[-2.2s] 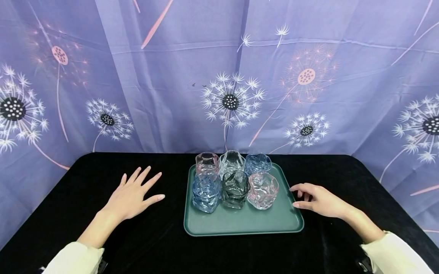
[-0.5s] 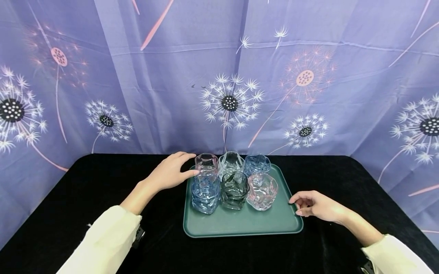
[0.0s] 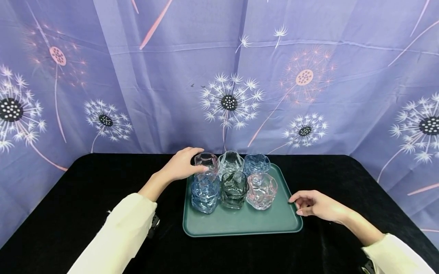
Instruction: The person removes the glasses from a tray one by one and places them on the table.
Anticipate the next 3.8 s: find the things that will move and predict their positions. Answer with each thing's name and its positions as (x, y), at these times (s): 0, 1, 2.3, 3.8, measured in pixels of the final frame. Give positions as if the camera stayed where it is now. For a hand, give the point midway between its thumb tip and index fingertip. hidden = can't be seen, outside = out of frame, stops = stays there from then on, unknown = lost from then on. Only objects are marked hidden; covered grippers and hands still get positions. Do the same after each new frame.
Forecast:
pink glass: (206, 163) (208, 162) (207, 162) (158, 159)
left hand: (208, 160) (215, 160) (213, 160) (161, 150)

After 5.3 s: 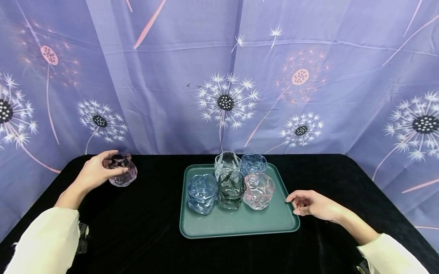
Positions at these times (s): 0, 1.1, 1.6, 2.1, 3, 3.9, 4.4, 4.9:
left hand: (124, 159) (128, 160) (145, 161) (173, 176) (206, 188) (210, 189) stops

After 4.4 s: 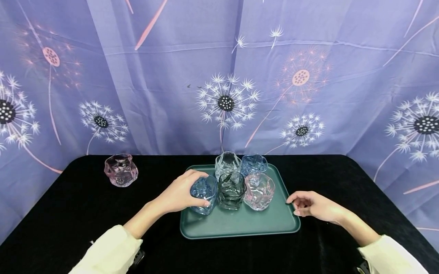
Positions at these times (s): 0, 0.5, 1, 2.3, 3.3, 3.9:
blue glass: (204, 194) (203, 195) (194, 184) (154, 168) (151, 165) (151, 165)
left hand: (211, 189) (210, 189) (201, 179) (159, 161) (155, 158) (155, 157)

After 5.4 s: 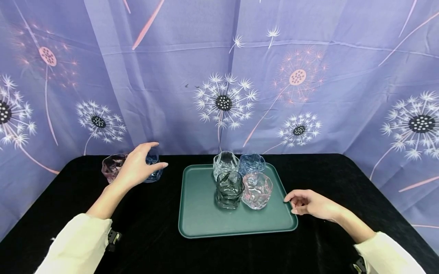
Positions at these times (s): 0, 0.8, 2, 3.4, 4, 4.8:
left hand: (163, 153) (194, 159) (227, 158) (236, 157) (235, 158) (233, 158)

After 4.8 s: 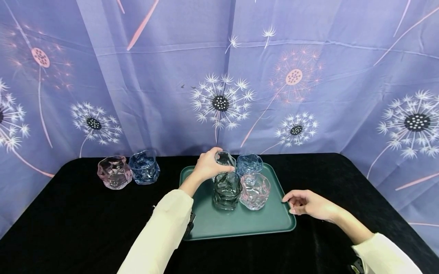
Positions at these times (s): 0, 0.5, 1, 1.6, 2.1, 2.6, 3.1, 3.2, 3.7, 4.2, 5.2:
clear glass: (224, 163) (218, 166) (207, 173) (190, 178) (172, 181) (144, 189) (117, 194) (113, 195) (101, 197) (98, 198) (96, 198)
left hand: (230, 159) (224, 159) (214, 161) (197, 167) (179, 171) (152, 177) (126, 182) (122, 183) (109, 184) (105, 185) (100, 185)

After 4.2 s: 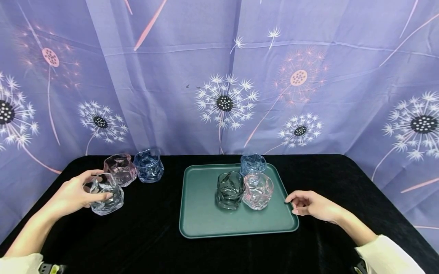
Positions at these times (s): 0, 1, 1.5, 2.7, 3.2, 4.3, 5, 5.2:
left hand: (110, 182) (106, 182) (104, 176) (166, 176) (194, 183) (236, 186) (242, 186) (242, 185)

